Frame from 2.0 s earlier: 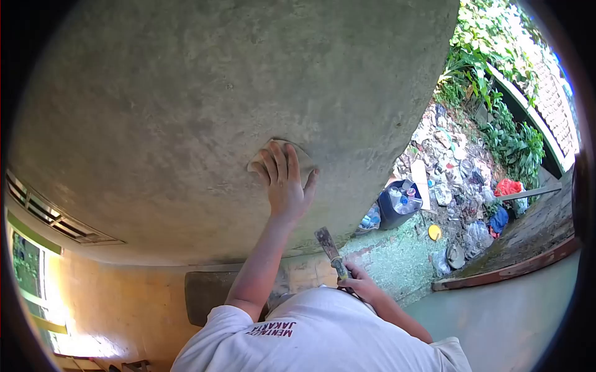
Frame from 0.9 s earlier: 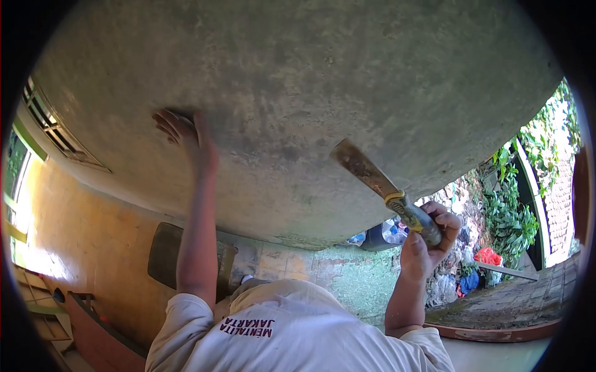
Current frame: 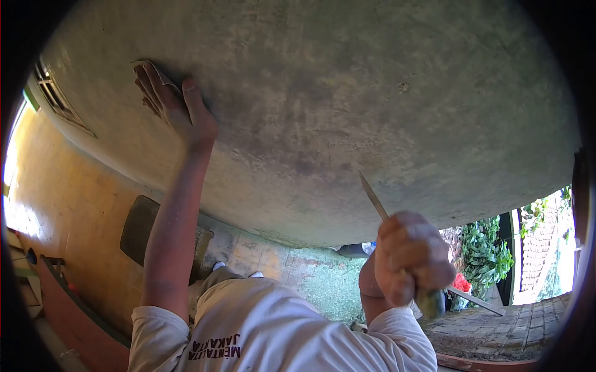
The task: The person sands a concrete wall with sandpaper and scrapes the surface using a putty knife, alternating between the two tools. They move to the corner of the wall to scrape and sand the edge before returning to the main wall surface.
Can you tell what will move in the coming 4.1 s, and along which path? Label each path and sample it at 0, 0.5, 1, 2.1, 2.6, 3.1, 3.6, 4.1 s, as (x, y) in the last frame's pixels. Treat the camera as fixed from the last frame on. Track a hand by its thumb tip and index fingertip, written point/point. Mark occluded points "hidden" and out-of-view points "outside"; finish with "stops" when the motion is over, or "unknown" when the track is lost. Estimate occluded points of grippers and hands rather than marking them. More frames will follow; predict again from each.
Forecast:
putty knife: (392, 231) (382, 216) (390, 237) (370, 233) (366, 233) (367, 220) (365, 215) (377, 217)
right hand: (402, 285)/(416, 270) (386, 266)/(401, 263) (385, 307)/(403, 294) (360, 301)/(385, 286) (363, 301)/(383, 284) (348, 251)/(377, 257) (350, 242)/(376, 245) (360, 246)/(383, 252)

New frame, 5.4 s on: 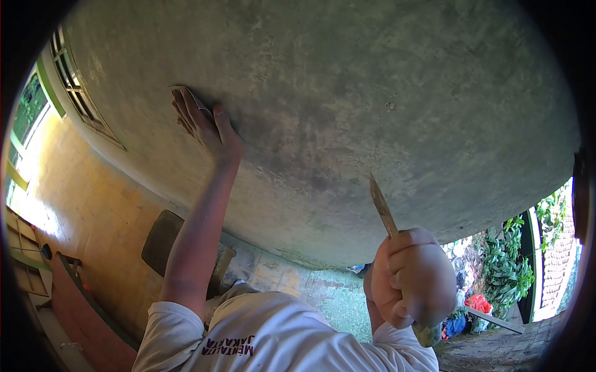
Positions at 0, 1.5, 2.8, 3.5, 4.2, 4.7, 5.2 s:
putty knife: (396, 241) (419, 219) (426, 239) (424, 213) (425, 216) (387, 197) (375, 183)
right hand: (407, 316)/(413, 291) (448, 256)/(442, 260) (450, 283)/(442, 271) (459, 255)/(442, 243) (460, 265)/(444, 243) (419, 250)/(409, 236) (397, 222)/(394, 220)

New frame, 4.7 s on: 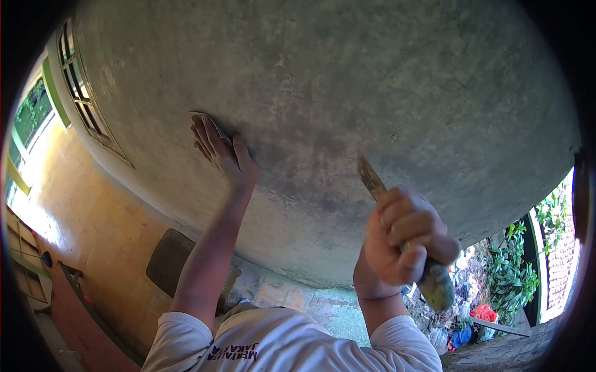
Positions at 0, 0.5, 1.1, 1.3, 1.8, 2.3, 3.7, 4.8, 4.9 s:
putty knife: (393, 216) (384, 206) (396, 212) (394, 201) (391, 202) (397, 222) (392, 196) (375, 198) (365, 187)
right hand: (420, 254)/(412, 246) (402, 234)/(399, 234) (432, 269)/(418, 243) (425, 224)/(415, 231) (416, 216)/(410, 225) (425, 244)/(420, 240) (405, 198)/(395, 218) (402, 229)/(399, 224) (400, 222)/(396, 215)

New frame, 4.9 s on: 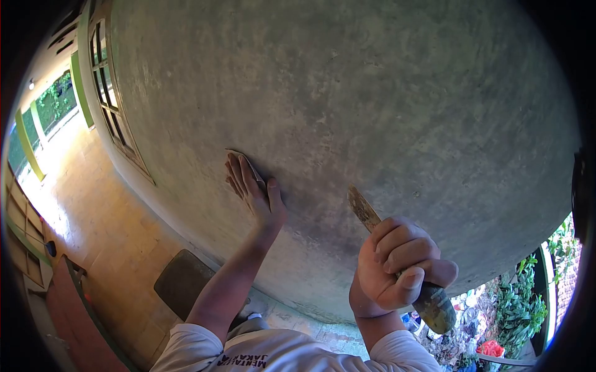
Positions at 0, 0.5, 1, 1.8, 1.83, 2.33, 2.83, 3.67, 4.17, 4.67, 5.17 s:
putty knife: (391, 246) (337, 183) (328, 181) (321, 181) (323, 181) (343, 198) (342, 193) (334, 179) (324, 173) (335, 168) (338, 176)
left hand: (274, 178)/(240, 156) (275, 183)/(242, 158) (276, 188)/(243, 159) (276, 194)/(243, 159) (276, 194)/(243, 159) stops
right hand: (417, 276)/(413, 267) (362, 196)/(365, 205) (349, 202)/(359, 217) (346, 213)/(348, 220) (346, 213)/(349, 221) (381, 228)/(371, 226) (374, 224)/(375, 230) (368, 197)/(364, 210) (345, 190)/(349, 206) (386, 201)/(346, 207) (383, 202)/(370, 214)

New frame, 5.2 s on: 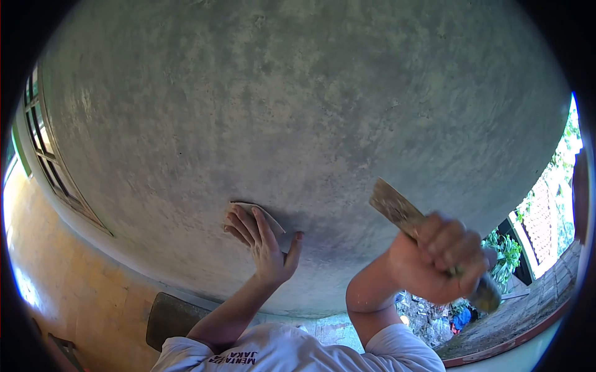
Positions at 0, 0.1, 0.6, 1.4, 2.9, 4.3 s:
putty knife: (429, 237) (423, 223) (432, 240) (427, 232) (423, 215) (425, 232)
right hand: (479, 258)/(466, 263) (477, 245)/(454, 253) (479, 249)/(453, 259) (476, 246)/(459, 257) (475, 229)/(460, 239) (469, 235)/(453, 245)

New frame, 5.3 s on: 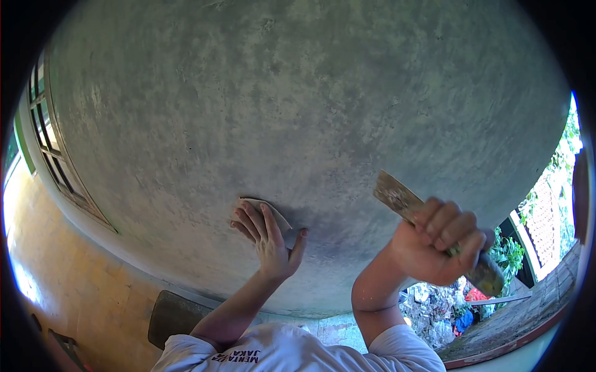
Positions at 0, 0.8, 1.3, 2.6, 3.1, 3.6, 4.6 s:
putty knife: (432, 224) (432, 219) (410, 219) (410, 248) (407, 240) (400, 232) (415, 244)
right hand: (474, 230)/(463, 239) (477, 226)/(464, 235) (454, 227)/(437, 240) (442, 268)/(424, 263) (436, 259)/(425, 254) (429, 248)/(418, 246) (445, 264)/(431, 257)

